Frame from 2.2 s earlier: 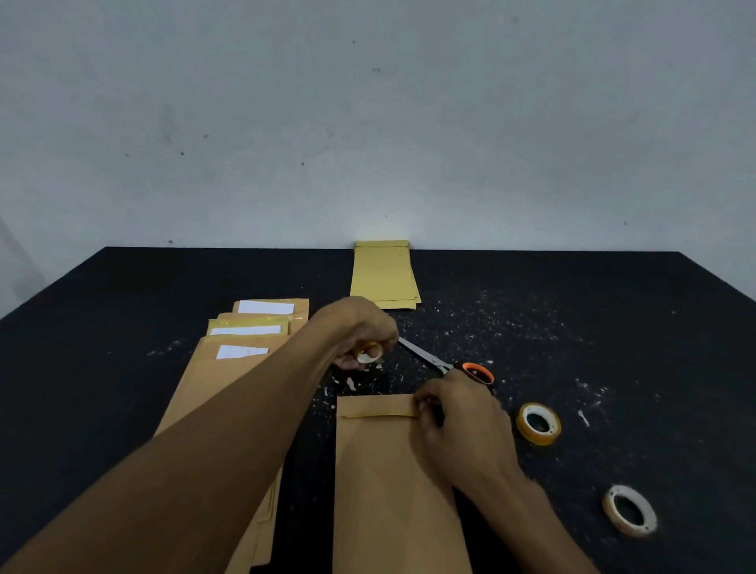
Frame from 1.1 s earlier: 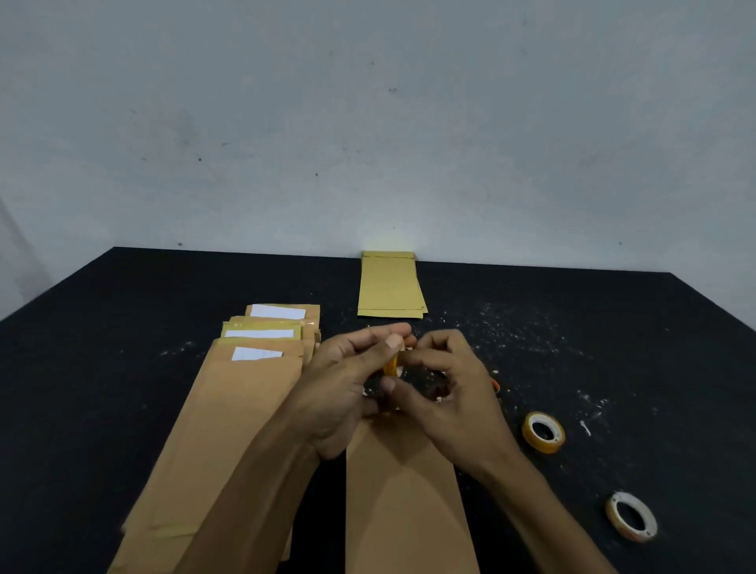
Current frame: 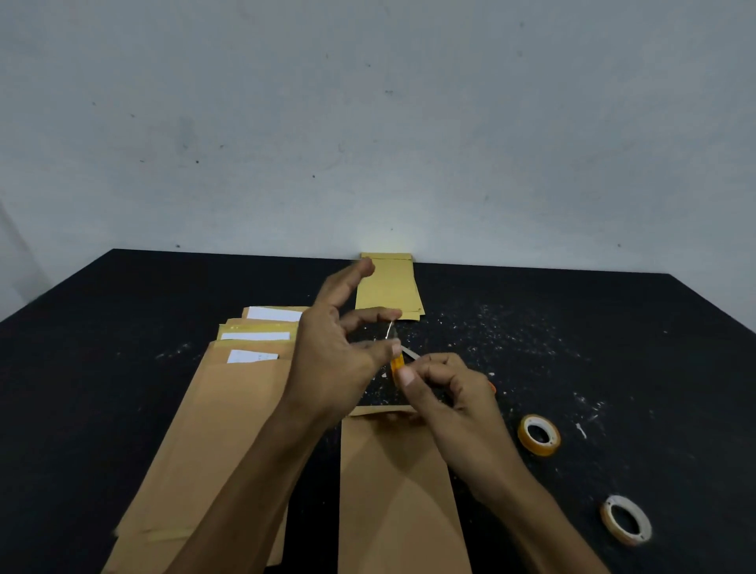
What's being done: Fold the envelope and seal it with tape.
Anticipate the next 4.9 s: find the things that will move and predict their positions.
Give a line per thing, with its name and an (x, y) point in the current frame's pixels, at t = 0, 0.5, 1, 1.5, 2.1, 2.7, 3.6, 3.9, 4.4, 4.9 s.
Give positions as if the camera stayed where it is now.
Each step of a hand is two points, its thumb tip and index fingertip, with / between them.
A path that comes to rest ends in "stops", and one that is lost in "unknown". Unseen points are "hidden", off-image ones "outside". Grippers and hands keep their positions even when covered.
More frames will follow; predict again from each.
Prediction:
small yellow tape roll: (397, 368) (404, 412) (384, 403) (318, 401) (316, 424) (374, 399) (404, 352) (393, 354) (394, 370) (393, 373)
orange and black scissors: (413, 355) (446, 375) (444, 356) (411, 408) (420, 421) (453, 371) stops
strip of clear tape: hidden hidden hidden hidden (340, 324) (370, 307) hidden hidden hidden (355, 304)
left hand: (402, 345)/(374, 258) (408, 386)/(400, 292) (389, 378)/(383, 284) (329, 373)/(346, 276) (334, 396)/(366, 299) (386, 379)/(378, 272) (432, 373)/(400, 343) (392, 361)/(383, 351) (393, 378)/(382, 364) (319, 290)/(334, 260)
right hand: (404, 370)/(387, 388) (455, 389)/(461, 378) (449, 389)/(434, 360) (419, 444)/(399, 416) (432, 467)/(416, 433) (444, 395)/(467, 369) (417, 325)/(414, 325) (405, 348)/(402, 349) (414, 359)/(418, 344) (390, 335)/(386, 332)

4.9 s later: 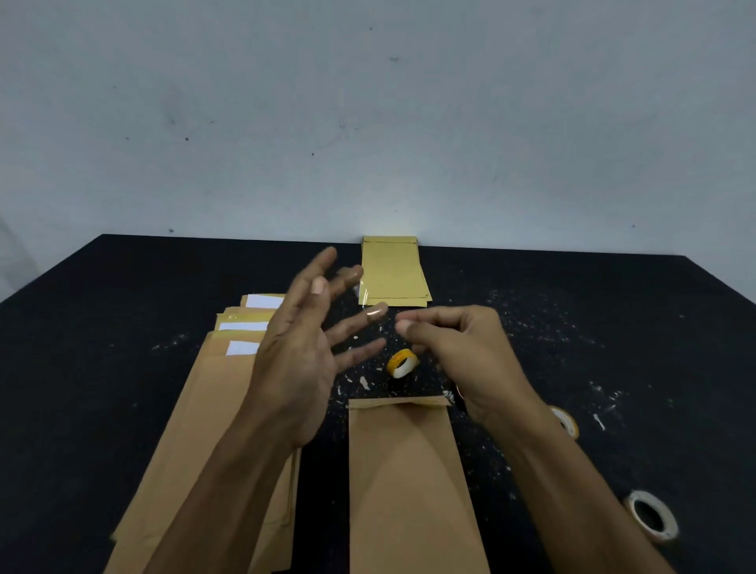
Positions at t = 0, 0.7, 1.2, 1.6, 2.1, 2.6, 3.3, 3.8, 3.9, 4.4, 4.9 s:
brown envelope: (410, 488) (410, 488) (410, 488) (410, 488) (410, 488) (410, 488) (410, 488) (410, 488) (410, 488) (410, 488) (402, 521)
strip of clear tape: (364, 292) (397, 305) (388, 325) (394, 372) (403, 413) (400, 418) (398, 422) (391, 423) (395, 423) (399, 426) (406, 429)
left hand: (324, 278)/(339, 245) (353, 320)/(353, 271) (347, 320)/(371, 330) (372, 363)/(375, 376) (376, 393)/(378, 416) (388, 402)/(378, 413) (386, 404)/(354, 414) (353, 414)/(359, 413) (353, 411)/(356, 416) (358, 408)/(356, 413) (359, 411)/(365, 392)
right hand: (401, 325)/(397, 322) (424, 311)/(421, 313) (442, 321)/(444, 327) (423, 359)/(421, 363) (429, 404)/(432, 415) (415, 407)/(428, 425) (411, 409)/(422, 425) (410, 410)/(433, 428) (418, 410)/(437, 429) (426, 422)/(464, 421) (453, 418)/(461, 421)

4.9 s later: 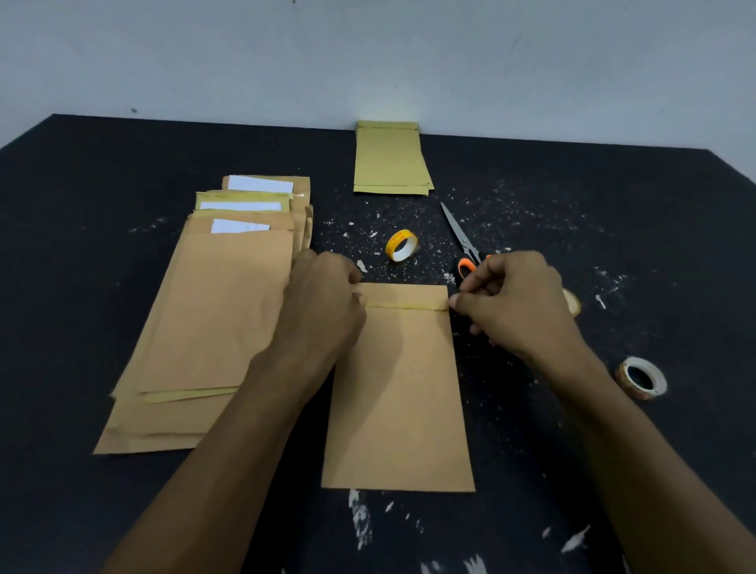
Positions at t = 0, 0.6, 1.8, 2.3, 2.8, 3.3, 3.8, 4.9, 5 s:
brown envelope: (400, 379) (396, 210) (390, 150) stops
brown envelope: (222, 298) (222, 298) (222, 298) (222, 298) (222, 298) (204, 293) (122, 238) (380, 311) (411, 325)
strip of clear tape: (404, 307) (361, 142) (393, 116) (395, 114) hidden hidden hidden hidden hidden
left hand: (356, 290)/(361, 273) (310, 159)/(310, 155) (352, 156)/(357, 143) (357, 144)/(366, 147) (323, 144)/(319, 134) (240, 264)/(180, 241) (224, 191)/(193, 127) (372, 241)/(356, 165) (378, 259)/(373, 201)
right hand: (452, 296)/(462, 296) (425, 270)/(426, 258) (395, 154)/(422, 164) (396, 152)/(427, 166) (347, 178)/(353, 167) (295, 247)/(299, 230) (297, 154)/(276, 116) (410, 218)/(396, 208) (442, 260)/(427, 232)

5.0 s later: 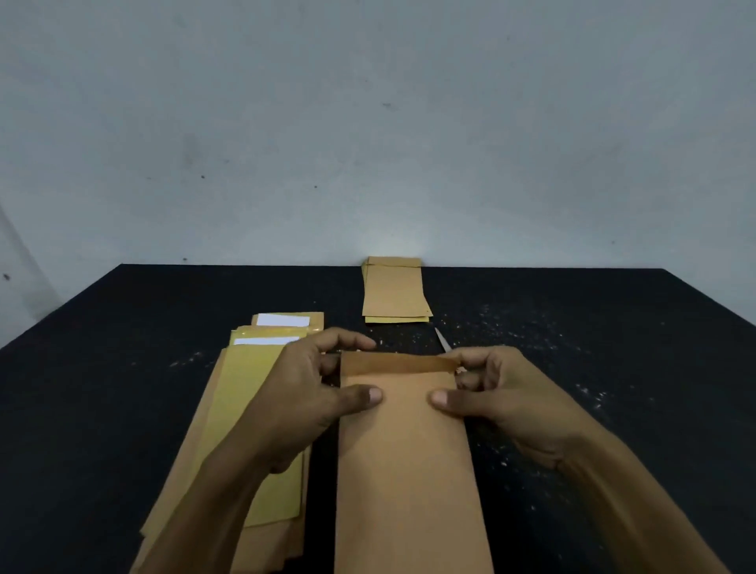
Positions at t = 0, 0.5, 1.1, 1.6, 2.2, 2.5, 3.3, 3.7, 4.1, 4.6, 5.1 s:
small yellow tape roll: (402, 375) (402, 375) (402, 375) (406, 374) (405, 374) (395, 372) (408, 382) (407, 378) (405, 377) (418, 400) (419, 427)
orange and black scissors: (444, 342) (444, 342) (444, 342) (444, 342) (444, 342) (444, 342) (444, 342) (444, 342) (444, 342) (444, 342) (463, 371)
brown envelope: (408, 462) (424, 499) (429, 510) stops
left hand: (381, 398)/(376, 351) (393, 410)/(408, 402) (384, 436)/(413, 416) (418, 345)/(395, 366) (424, 357)/(420, 370) (413, 357)/(409, 367) (413, 379)/(422, 349) (396, 354)/(398, 307) (399, 354)/(380, 297) (412, 375)/(384, 290) (414, 396)/(397, 310)
right hand: (433, 397)/(420, 372) (464, 422)/(444, 413) (450, 433)/(432, 414) (434, 435)/(431, 440) (434, 438)/(429, 440) (433, 437)/(430, 439) (395, 411)/(397, 388) (402, 378)/(403, 410) (407, 388)/(399, 407) (426, 386)/(410, 403) (464, 381)/(482, 369)

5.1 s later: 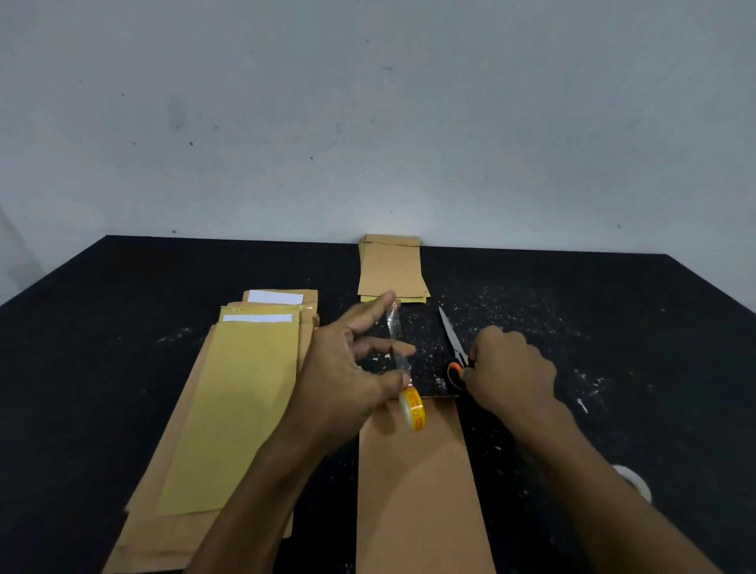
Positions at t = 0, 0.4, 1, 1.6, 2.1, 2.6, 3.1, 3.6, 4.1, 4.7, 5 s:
small yellow tape roll: (412, 408) (396, 400) (318, 379) (328, 399) (379, 389) (397, 391) (401, 334) (394, 357) (395, 367) stops
orange and black scissors: (459, 353) (457, 344) (422, 389) (438, 391) (468, 349) (468, 356) stops
strip of clear tape: hidden hidden hidden (344, 307) (376, 292) (393, 297) (382, 297) (370, 298) (360, 298) (377, 295) (381, 297)
left hand: (408, 377)/(393, 288) (389, 371)/(378, 281) (321, 350)/(329, 257) (336, 371)/(359, 274) (381, 363)/(383, 260) (409, 361)/(399, 263) (429, 357)/(394, 336) (405, 355)/(383, 351) (332, 267)/(351, 255) (306, 278)/(351, 259) (327, 284)/(349, 257)
right hand: (460, 363)/(479, 351) (464, 362)/(460, 360) (430, 422)/(411, 397) (451, 427)/(439, 402) (458, 361)/(483, 348) (403, 353)/(392, 358) (414, 311)/(410, 317) (408, 348)/(407, 345) (405, 327)/(405, 329) (384, 317)/(392, 322) (389, 317)/(398, 322)

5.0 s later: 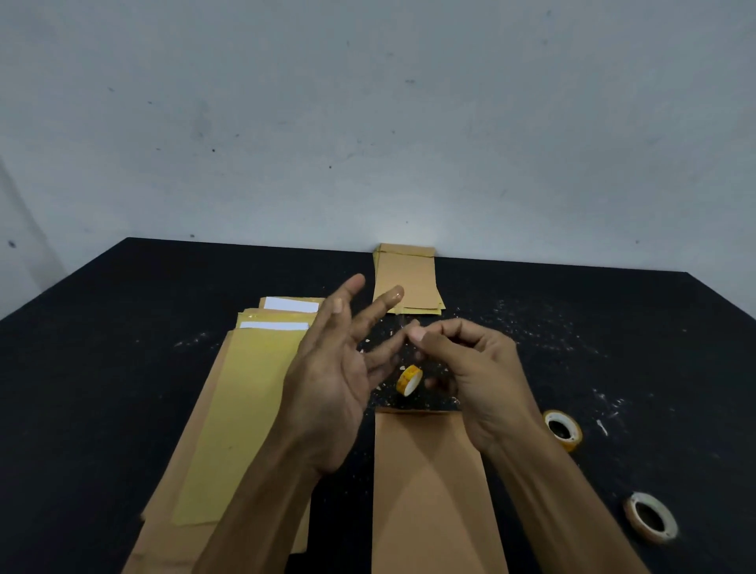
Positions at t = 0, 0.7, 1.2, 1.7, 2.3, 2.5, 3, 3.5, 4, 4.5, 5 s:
brown envelope: (432, 497) (432, 497) (432, 497) (432, 497) (432, 497) (432, 497) (432, 497) (432, 497) (437, 515) (439, 480) (441, 311)
strip of clear tape: (402, 312) (416, 334) (425, 383) (423, 416) (426, 425) (424, 428) (423, 436) (414, 436) (422, 439) (426, 395) (435, 274)
left hand: (349, 298)/(370, 271) (376, 320)/(403, 335) (402, 376)/(404, 387) (399, 416)/(407, 420) (412, 414)/(410, 430) (411, 417)/(405, 432) (414, 426)/(401, 437) (393, 424)/(383, 416) (389, 417)/(390, 398) (377, 383)/(379, 383) (394, 318)/(394, 314)
right hand: (408, 332)/(417, 338) (460, 339)/(470, 342) (443, 387)/(454, 391) (441, 419)/(450, 426) (439, 418)/(453, 434) (439, 427)/(451, 441) (435, 431)/(449, 444) (435, 430)/(453, 445) (457, 432)/(478, 447) (463, 428)/(473, 419) (458, 337)/(457, 339)

